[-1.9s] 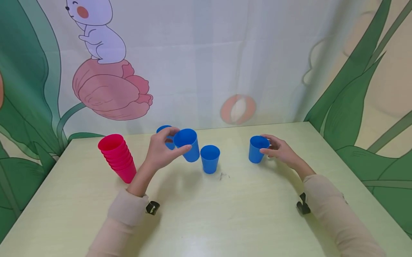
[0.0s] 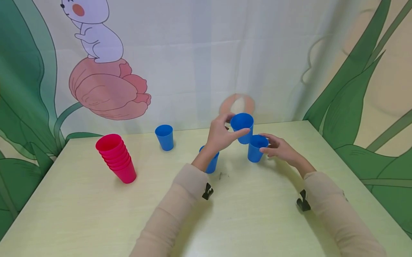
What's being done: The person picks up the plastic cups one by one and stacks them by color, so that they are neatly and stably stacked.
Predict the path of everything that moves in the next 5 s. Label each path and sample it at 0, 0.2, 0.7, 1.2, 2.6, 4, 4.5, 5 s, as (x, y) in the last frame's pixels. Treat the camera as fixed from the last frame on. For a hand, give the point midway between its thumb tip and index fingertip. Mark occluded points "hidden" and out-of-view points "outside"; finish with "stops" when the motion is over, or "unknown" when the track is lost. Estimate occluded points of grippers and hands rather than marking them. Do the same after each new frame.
blue plastic cup: (243, 128) (247, 127) (254, 127) (257, 133) (258, 143) stops
left hand: (240, 123) (244, 122) (250, 122) (254, 128) (252, 135) (244, 149) (230, 155) (214, 149)

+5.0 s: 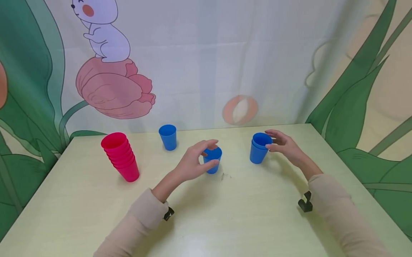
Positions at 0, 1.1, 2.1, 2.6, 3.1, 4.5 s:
blue plastic cup: (212, 159) (212, 159) (213, 159) (217, 154) (221, 144) (245, 126)
left hand: (217, 149) (208, 149) (213, 151) (216, 146) (219, 138) (241, 120)

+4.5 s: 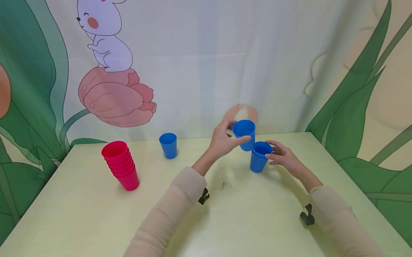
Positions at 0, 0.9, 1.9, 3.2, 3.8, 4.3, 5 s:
blue plastic cup: (245, 134) (257, 135) (263, 144) stops
left hand: (241, 128) (252, 129) (256, 138) (239, 146) (223, 147) (204, 145) (177, 141)

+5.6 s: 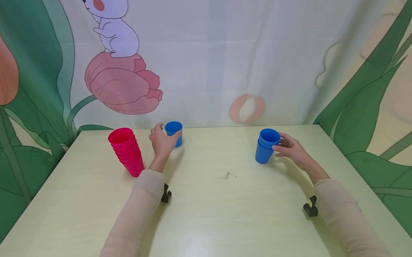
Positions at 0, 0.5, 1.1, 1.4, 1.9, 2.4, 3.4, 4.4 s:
blue plastic cup: (174, 133) (174, 134) (176, 133) (179, 133) (182, 133) (187, 133) (204, 128) (230, 129)
left hand: (174, 127) (176, 127) (178, 127) (180, 126) (183, 126) (187, 126) (204, 122) (227, 123)

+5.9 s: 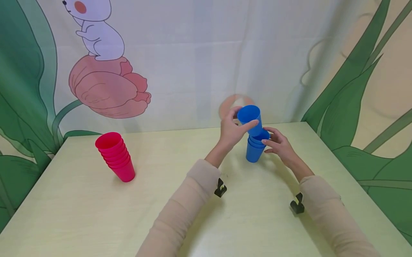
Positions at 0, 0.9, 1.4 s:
blue plastic cup: (250, 120) (256, 124) (260, 132)
left hand: (246, 114) (251, 118) (252, 122)

